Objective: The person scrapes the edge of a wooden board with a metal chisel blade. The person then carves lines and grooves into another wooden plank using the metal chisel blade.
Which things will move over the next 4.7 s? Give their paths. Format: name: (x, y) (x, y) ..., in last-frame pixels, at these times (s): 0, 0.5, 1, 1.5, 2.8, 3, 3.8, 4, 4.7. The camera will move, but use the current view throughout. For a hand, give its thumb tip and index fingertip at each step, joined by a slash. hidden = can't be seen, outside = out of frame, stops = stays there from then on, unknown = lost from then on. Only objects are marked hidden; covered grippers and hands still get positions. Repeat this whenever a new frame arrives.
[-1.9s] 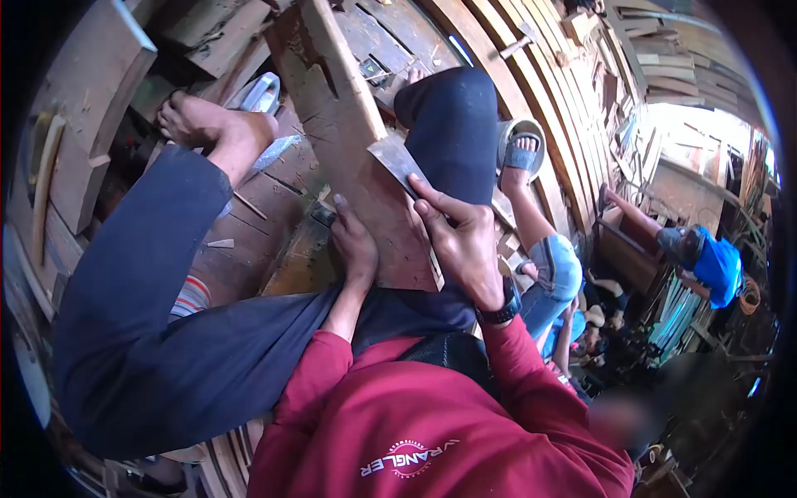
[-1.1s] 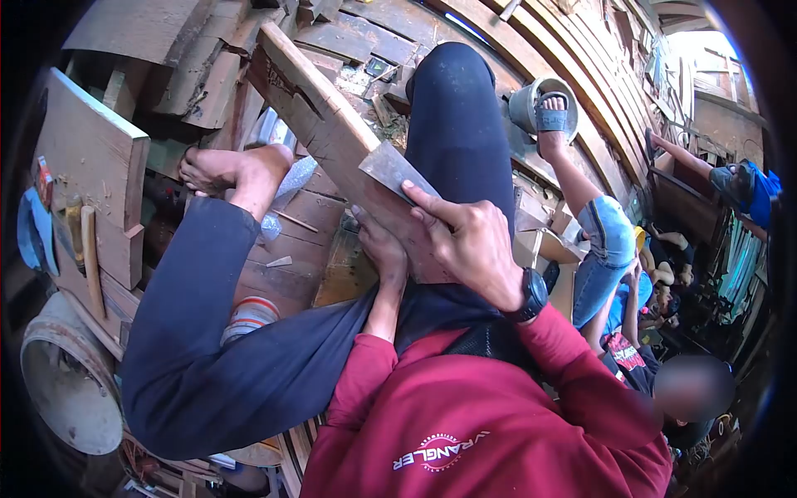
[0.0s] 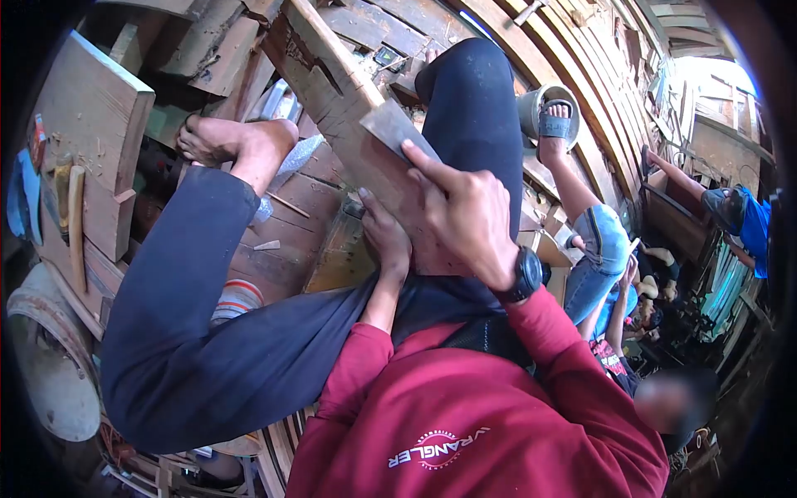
metal chisel blade: (401, 138) (422, 166) (415, 156) (416, 161) (405, 147) (415, 167) (401, 140) (396, 135) (396, 131)
right hand: (426, 185)/(413, 157) (441, 206)/(431, 179) (430, 194)/(425, 166) (434, 198)/(422, 168) (426, 189)/(416, 160) (432, 206)/(423, 174) (425, 183)/(411, 151) (417, 178)/(407, 146) (416, 168)/(408, 141)

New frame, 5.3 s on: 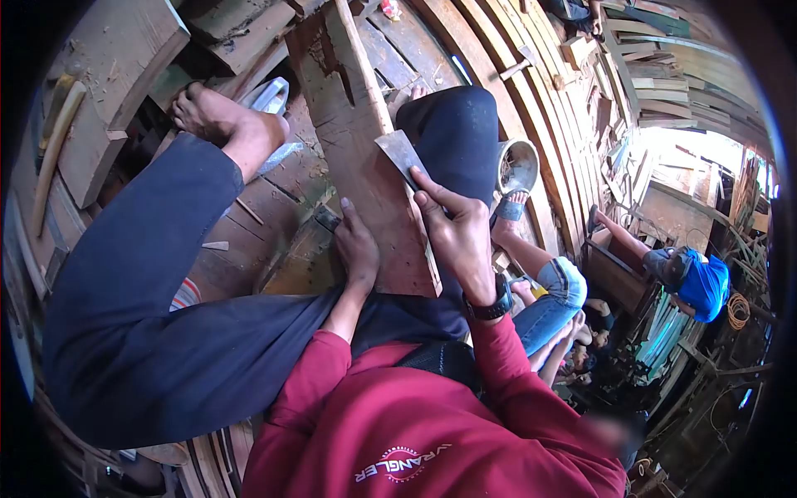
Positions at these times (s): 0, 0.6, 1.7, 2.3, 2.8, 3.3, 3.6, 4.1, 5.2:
metal chisel blade: (407, 164) (404, 159) (397, 166) (403, 169) (400, 154) (399, 152) (397, 145) (404, 160) (395, 145)
left hand: (342, 198)/(358, 212) (342, 202)/(355, 212) (341, 196)/(346, 199) (344, 197)/(360, 208) (344, 202)/(361, 213) (345, 199)/(361, 211) (345, 199)/(362, 215) (340, 200)/(360, 210) (345, 198)/(362, 218)
right hand: (419, 194)/(417, 170) (416, 193)/(414, 171) (408, 201)/(401, 172) (413, 201)/(410, 174) (412, 194)/(409, 166) (410, 189)/(409, 162) (409, 180)/(407, 155) (415, 194)/(412, 168) (409, 184)/(405, 160)

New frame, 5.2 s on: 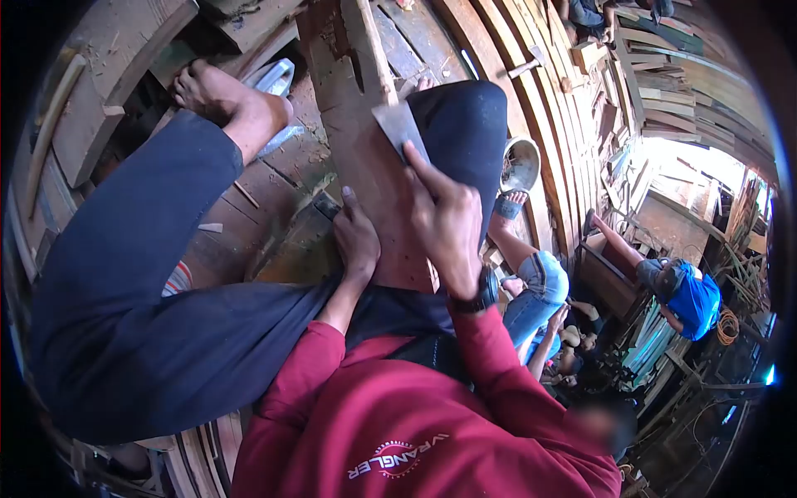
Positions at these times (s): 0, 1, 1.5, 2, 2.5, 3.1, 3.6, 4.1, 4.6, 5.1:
wooden board: (364, 136) (367, 134) (367, 134) (366, 134) (368, 133) (368, 135) (368, 134) (367, 139) (356, 148) (354, 159)
metal chisel blade: (403, 136) (409, 152) (407, 141) (397, 127) (402, 139) (406, 135) (409, 136) (494, 118) (481, 158) (494, 156)
left hand: (346, 185)/(361, 207) (343, 185)/(359, 199) (347, 185)/(360, 201) (347, 185)/(363, 200) (347, 183)/(364, 203) (346, 185)/(361, 202) (346, 185)/(361, 201) (347, 187)/(357, 197) (336, 187)/(343, 180) (331, 189)/(357, 183)
right hand: (415, 176)/(412, 151) (417, 184)/(413, 154) (417, 178)/(413, 150) (407, 170)/(405, 139) (412, 170)/(409, 143) (416, 168)/(414, 142) (419, 166)/(417, 141) (493, 150)/(512, 116) (475, 195)/(508, 162) (485, 191)/(510, 165)

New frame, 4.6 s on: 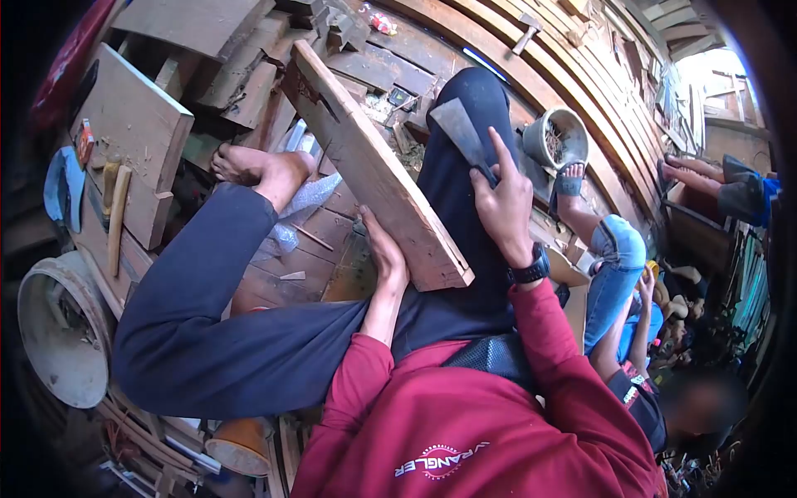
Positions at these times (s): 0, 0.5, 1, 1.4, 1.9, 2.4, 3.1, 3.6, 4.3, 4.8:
wooden board: (371, 172) (368, 181) (364, 173) (363, 174) (376, 160) (376, 151) (371, 129) (377, 124) (396, 127) (362, 150)
metal chisel blade: (466, 137) (476, 129) (464, 128) (465, 128) (471, 129) (454, 130) (437, 125) (443, 129) (487, 211) (431, 208)
left hand: (360, 209)/(374, 202) (353, 211)/(380, 200) (352, 211)/(375, 201) (347, 212)/(370, 198) (357, 207)/(374, 199) (354, 208)/(364, 197) (350, 186)/(368, 185) (353, 176)/(378, 181) (374, 172)/(395, 161) (376, 182)/(408, 188)
right hand: (476, 174)/(493, 130) (484, 166)/(496, 131) (477, 164)/(485, 130) (474, 159)/(482, 127) (480, 162)/(488, 130) (466, 164)/(474, 130) (452, 156)/(458, 122) (456, 166)/(459, 124) (515, 227)/(500, 237) (473, 224)/(470, 249)

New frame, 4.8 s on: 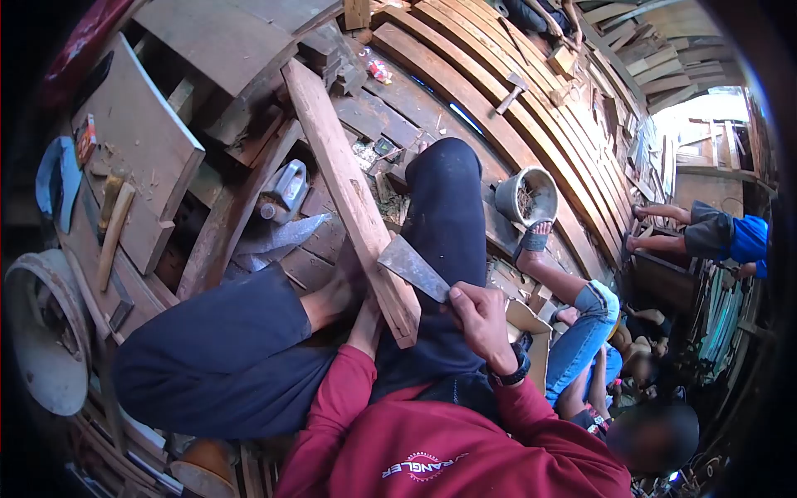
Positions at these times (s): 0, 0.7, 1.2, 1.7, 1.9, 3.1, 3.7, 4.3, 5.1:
wooden board: (354, 205) (365, 203) (368, 198) (364, 197) (366, 198) (363, 196) (363, 197) (371, 178) (377, 168)
metal chisel blade: (417, 271) (402, 287) (407, 261) (389, 241) (373, 228) (350, 180) (342, 164) (358, 190) (365, 180)
left hand: (363, 236)/(392, 245) (375, 243)/(398, 242) (371, 236)/(396, 235) (365, 234)/(398, 229) (368, 233)/(395, 226) (368, 231)/(392, 224) (368, 234)/(391, 226) (398, 241)/(398, 230) (398, 244)/(390, 226)
right hand: (453, 287)/(448, 308) (431, 306)/(430, 325) (434, 281)/(437, 304) (419, 281)/(407, 243) (403, 269)/(384, 234) (370, 216)/(363, 184) (353, 198)/(351, 164) (366, 242)/(379, 186) (388, 228)/(382, 172)

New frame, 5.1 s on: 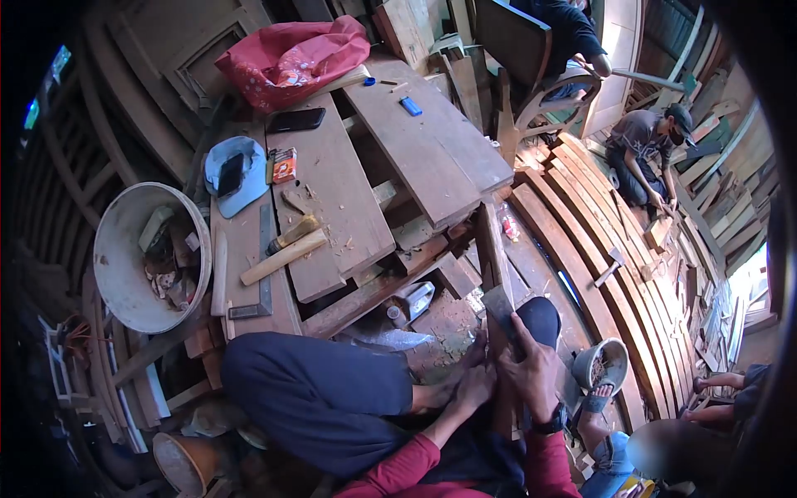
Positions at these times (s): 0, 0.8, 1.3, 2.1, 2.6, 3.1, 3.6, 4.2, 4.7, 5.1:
wooden board: (501, 311) (499, 313) (499, 313) (499, 313) (495, 321) (470, 330) (471, 331) (468, 326) (468, 323) (475, 328)
metal chisel blade: (504, 315) (502, 316) (502, 317) (504, 319) (526, 345) (511, 375) (506, 371) (491, 368) (488, 366) (498, 359)
left hand: (494, 373)/(492, 358) (250, 173)/(233, 168) (293, 168)/(279, 149) (507, 388)/(496, 376) (512, 393)/(487, 364) (464, 383)/(474, 374) (472, 377)/(473, 368) (461, 371)/(459, 364) (462, 369)/(460, 366) (472, 381)/(471, 365)
right hand: (507, 351)/(516, 313) (506, 348)/(517, 315) (504, 349)/(515, 317) (501, 351)/(516, 316) (522, 371)/(529, 377) (512, 395)/(514, 407) (511, 393)/(514, 400) (498, 393)/(501, 391) (497, 387)/(486, 397) (505, 381)/(492, 390)

